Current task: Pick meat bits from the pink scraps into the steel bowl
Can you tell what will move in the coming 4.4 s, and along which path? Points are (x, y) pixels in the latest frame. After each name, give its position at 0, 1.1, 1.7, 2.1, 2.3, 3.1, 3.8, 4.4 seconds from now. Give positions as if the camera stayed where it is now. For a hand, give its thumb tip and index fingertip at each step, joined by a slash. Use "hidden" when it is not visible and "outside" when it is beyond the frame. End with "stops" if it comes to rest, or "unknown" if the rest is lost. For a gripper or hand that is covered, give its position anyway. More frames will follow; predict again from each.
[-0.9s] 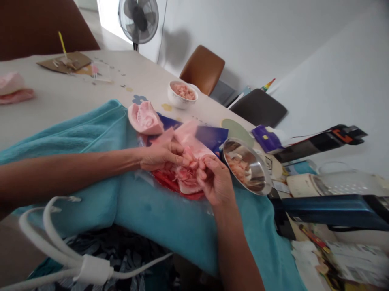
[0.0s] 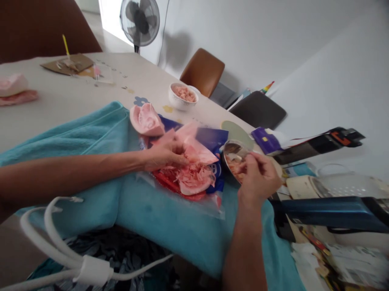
right hand: (248, 155)/(246, 153) (194, 158)/(198, 159) (191, 162)/(191, 162) (193, 162)/(198, 161) (194, 163)/(200, 161) (196, 168)/(200, 166) (197, 168)/(200, 167) (200, 164)/(203, 161)

